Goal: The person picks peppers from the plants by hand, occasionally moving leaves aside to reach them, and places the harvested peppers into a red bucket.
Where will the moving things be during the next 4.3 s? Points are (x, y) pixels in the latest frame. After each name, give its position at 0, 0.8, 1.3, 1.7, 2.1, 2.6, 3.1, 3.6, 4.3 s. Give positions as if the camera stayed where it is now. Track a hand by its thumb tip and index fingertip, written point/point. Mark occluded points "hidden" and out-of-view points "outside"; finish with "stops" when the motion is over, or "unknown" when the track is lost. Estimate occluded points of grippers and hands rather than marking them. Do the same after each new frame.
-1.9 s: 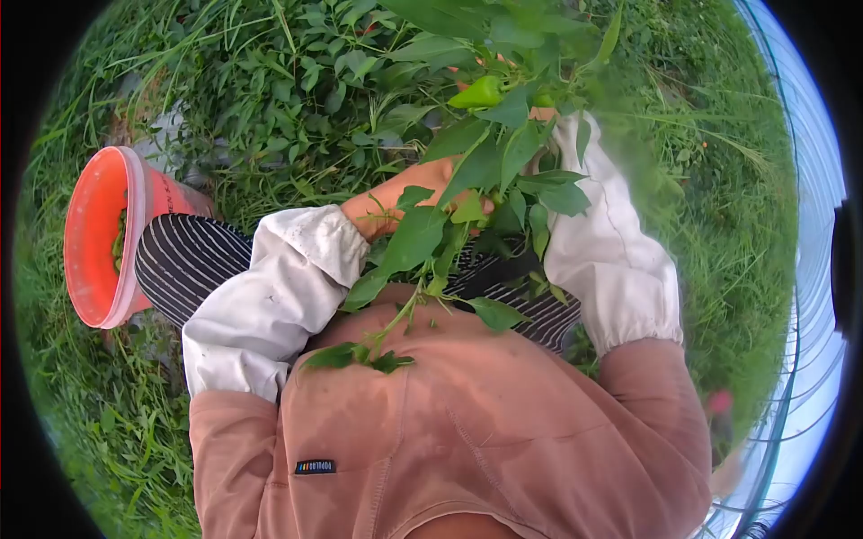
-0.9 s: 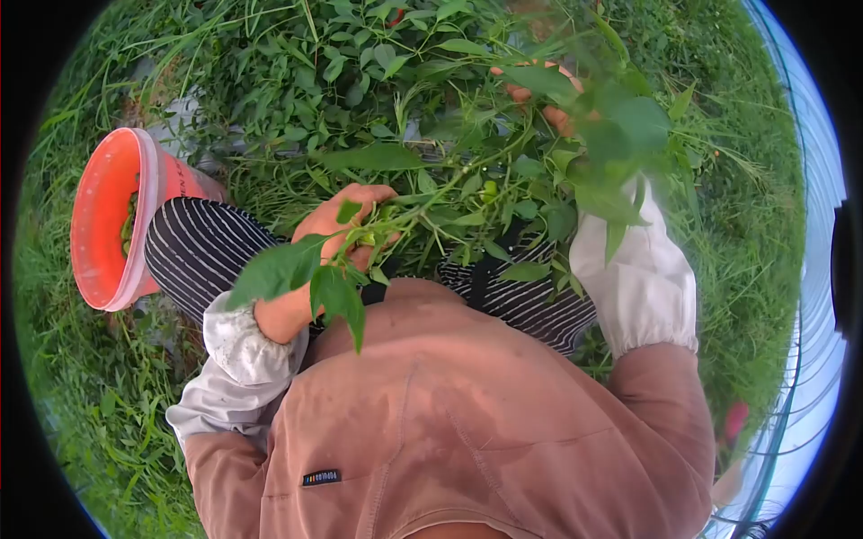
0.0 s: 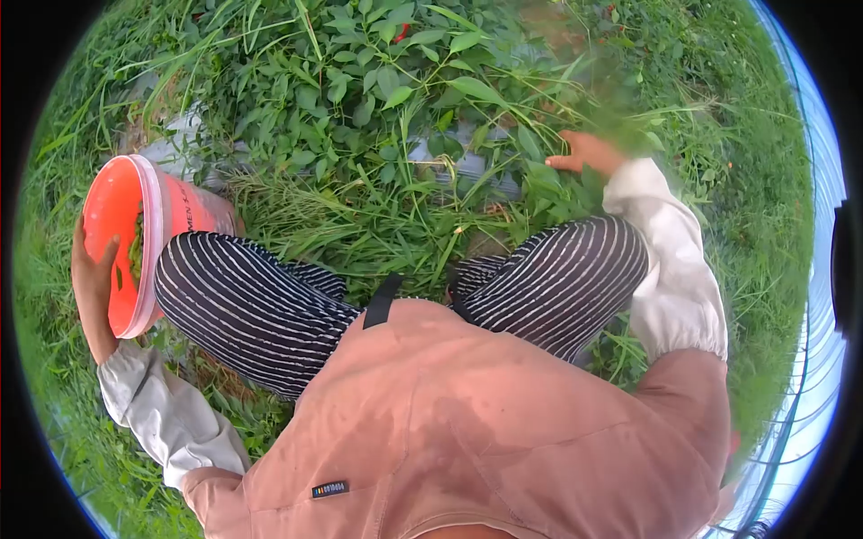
bushy pepper plant: (384, 81) (384, 81) (384, 81) (378, 48) (368, 56) (384, 58) (354, 32) (367, 69) (375, 82)
plump green pepper: hidden hidden (447, 152) (323, 127) (310, 100) (320, 105) (323, 157) (132, 207) hidden
red pepper: (402, 31) (402, 31) (402, 31) hidden hidden hidden (384, 105) (159, 183) hidden
left hand: (110, 237)/(90, 216) (338, 105)/(339, 96) (337, 97)/(343, 105) (327, 72)/(344, 110) (305, 45)/(328, 82) (320, 51)/(337, 89) (325, 104)/(350, 101) (123, 166)/(139, 147) (200, 63)/(218, 54)
right hand: (553, 161)/(562, 136) (435, 121)/(438, 116) (440, 129)/(443, 150) (415, 17)/(409, 25) (384, 42)/(380, 39) (420, 55)/(423, 53) (358, 124)/(371, 102) (423, 52)/(421, 53) (381, 220)/(374, 214)

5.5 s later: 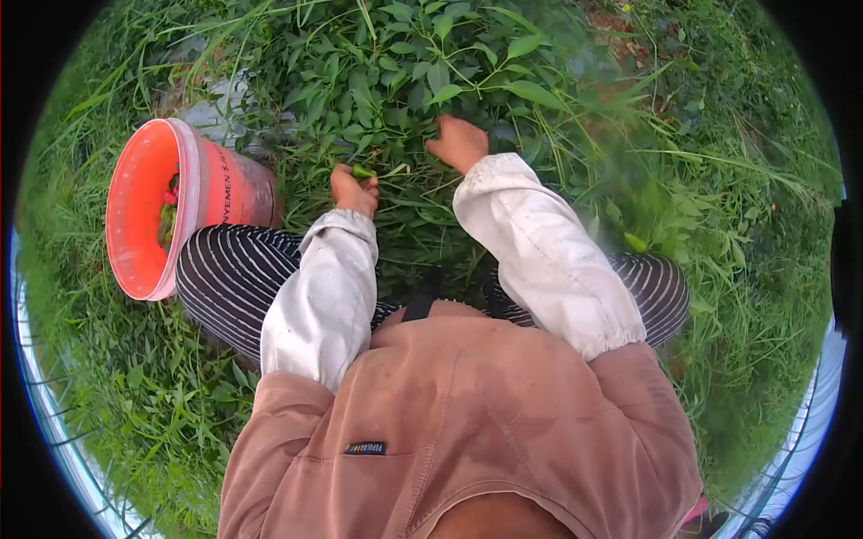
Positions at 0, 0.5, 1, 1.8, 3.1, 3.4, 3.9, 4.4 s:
small green pepper: (361, 172) (375, 161) (398, 142) (163, 209) hidden hidden hidden hidden
slender green pepper: hidden hidden hidden hidden (423, 176) (452, 188) (437, 181) (204, 121)
small green pepper: hidden hidden hidden hidden hidden hidden (478, 137) (202, 148)
left hand: (350, 165)/(357, 171) (353, 149)/(353, 151) (400, 119)/(419, 130) (125, 167)/(105, 166) (417, 141)/(432, 151) (452, 152)/(462, 164) (442, 149)/(443, 161) (248, 109)/(223, 95)
right hand: (430, 143)/(441, 128) (429, 157)/(446, 148) (412, 134)/(416, 123) (451, 157)/(447, 147) (491, 100)/(493, 95) (464, 111)/(477, 101) (471, 129)/(483, 148) (460, 113)/(454, 117)

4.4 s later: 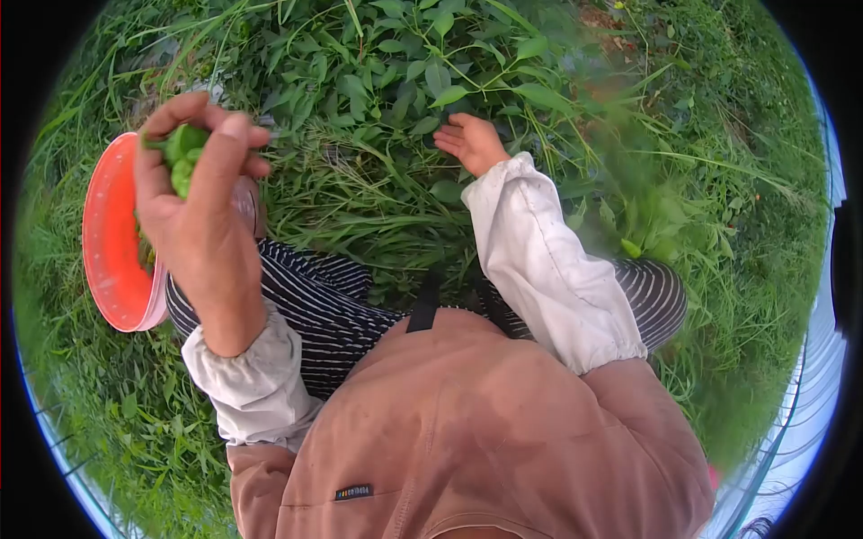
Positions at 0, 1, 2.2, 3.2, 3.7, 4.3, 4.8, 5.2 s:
bushy pepper plant: (445, 67) (477, 75) (490, 98) (495, 103) (493, 103) (507, 101) (500, 94) (505, 99)
green pepper: hidden (481, 97) (470, 185) (326, 174) hidden hidden hidden hidden
left hand: (238, 124)/(205, 107) (407, 118)/(409, 119) (480, 162)/(478, 161) (354, 172)/(343, 159) (395, 125)/(403, 110) (448, 123)/(440, 116) (433, 115)/(426, 109) (426, 94)/(424, 97)
right hand: (452, 113)/(444, 116) (501, 91)/(493, 93) (497, 116)/(508, 127) (476, 127)/(472, 123) (475, 142)/(471, 124) (473, 136)/(465, 117) (460, 127)/(459, 107) (486, 121)/(478, 98)

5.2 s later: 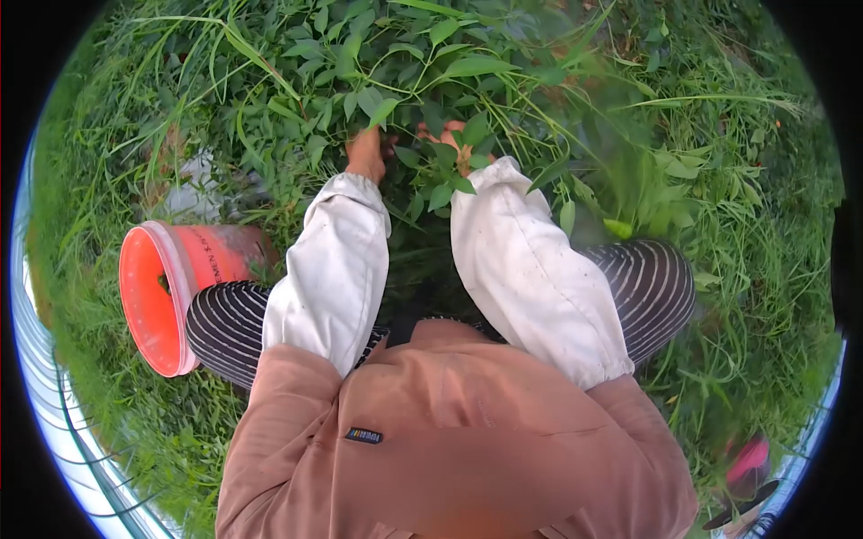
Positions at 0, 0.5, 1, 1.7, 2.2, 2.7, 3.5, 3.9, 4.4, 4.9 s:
bushy pepper plant: (431, 101) (416, 103) (380, 93) (443, 81) (409, 51) (391, 78) (432, 109) (425, 128) (425, 137) (445, 127)
long green pepper: hidden hidden hidden hidden (446, 51) (379, 126) (359, 141) (352, 146) hidden hidden
left hand: (377, 115)/(378, 117) (378, 136)/(386, 133) (355, 199)/(341, 198) (153, 304)/(137, 297) (388, 176)/(404, 159) (348, 106)/(381, 114) (352, 143)/(356, 130) (335, 128)/(354, 130) (377, 128)/(385, 126) (403, 144)/(410, 139)
right hand: (437, 124)/(426, 103) (431, 139)/(440, 121) (361, 138)/(358, 139) (436, 69)/(420, 66) (425, 69)/(407, 62) (417, 88)/(395, 74) (406, 85)/(385, 87) (457, 119)/(436, 123) (446, 118)/(430, 126) (475, 100)/(466, 112)

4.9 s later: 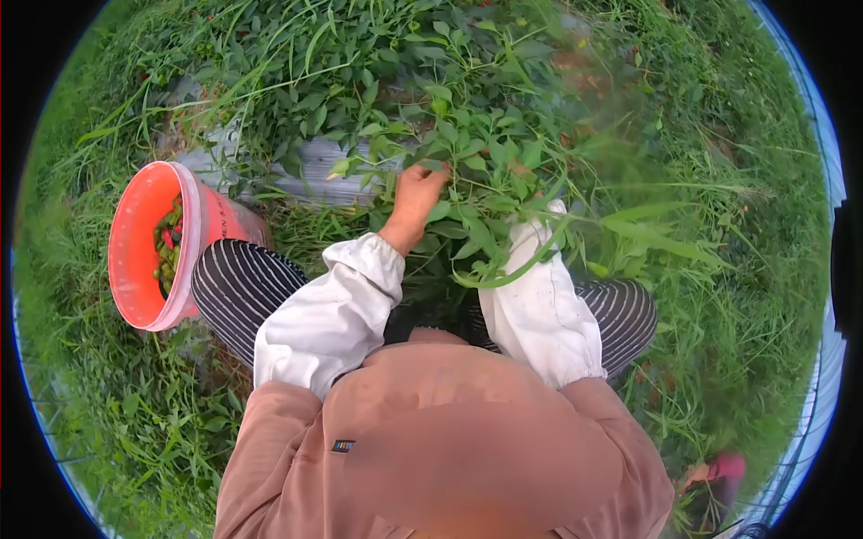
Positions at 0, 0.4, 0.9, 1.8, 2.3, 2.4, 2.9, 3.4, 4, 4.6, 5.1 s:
bushy pepper plant: (479, 168) (476, 160) (496, 181) (476, 175) (453, 145) (443, 144) (436, 153) (412, 154) (494, 162) (514, 169) (506, 175)
left hand: (447, 171)/(450, 170) (415, 119)/(416, 111) (493, 142)/(490, 140) (456, 196)/(464, 177) (466, 213)/(470, 195) (447, 209)/(440, 193) (132, 236)/(108, 231) (369, 136)/(351, 149) (521, 207)/(521, 190) (497, 132)/(491, 120) (499, 144)/(494, 141)
right hand: (507, 153)/(499, 160) (496, 170)/(488, 179) (495, 179)/(483, 181) (459, 178)/(459, 173) (452, 175)/(448, 170) (455, 179)/(463, 174) (449, 182)/(469, 164) (436, 186)/(428, 171) (488, 123)/(510, 123) (505, 127)/(500, 128) (498, 125)/(511, 141)

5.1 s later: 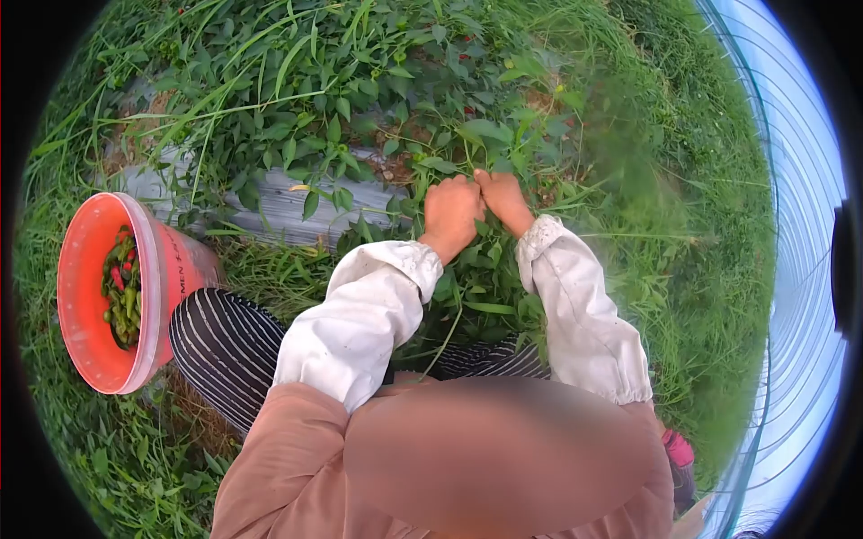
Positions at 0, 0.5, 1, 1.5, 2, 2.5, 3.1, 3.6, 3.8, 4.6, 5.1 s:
bushy pepper plant: (479, 229) (461, 214) (473, 222) (480, 216) (458, 239) (458, 237) (452, 228) (451, 233) (459, 241) (444, 239) (444, 246)
bunch of green peppers: hidden (429, 159) (429, 149) (428, 136) hidden hidden (459, 149) (460, 152) (456, 147) (426, 111) (108, 352)
left hand: (478, 201)/(472, 197) (376, 159)/(380, 157) (444, 177)/(431, 166) (442, 122)/(437, 122) (479, 135)/(473, 134) (482, 139)/(477, 137) (488, 157)/(477, 158) (475, 152)/(470, 149) (475, 155)/(472, 152) (433, 125)/(433, 106) (86, 310)/(50, 271)
right hand: (474, 174)/(483, 191) (514, 168)/(510, 187) (516, 183)/(511, 201) (493, 213)/(495, 214) (483, 224)/(484, 218) (480, 223)/(481, 219) (477, 224)/(478, 222) (475, 224)/(476, 223) (475, 227)/(476, 224) (477, 223)/(479, 219) (488, 216)/(488, 215)

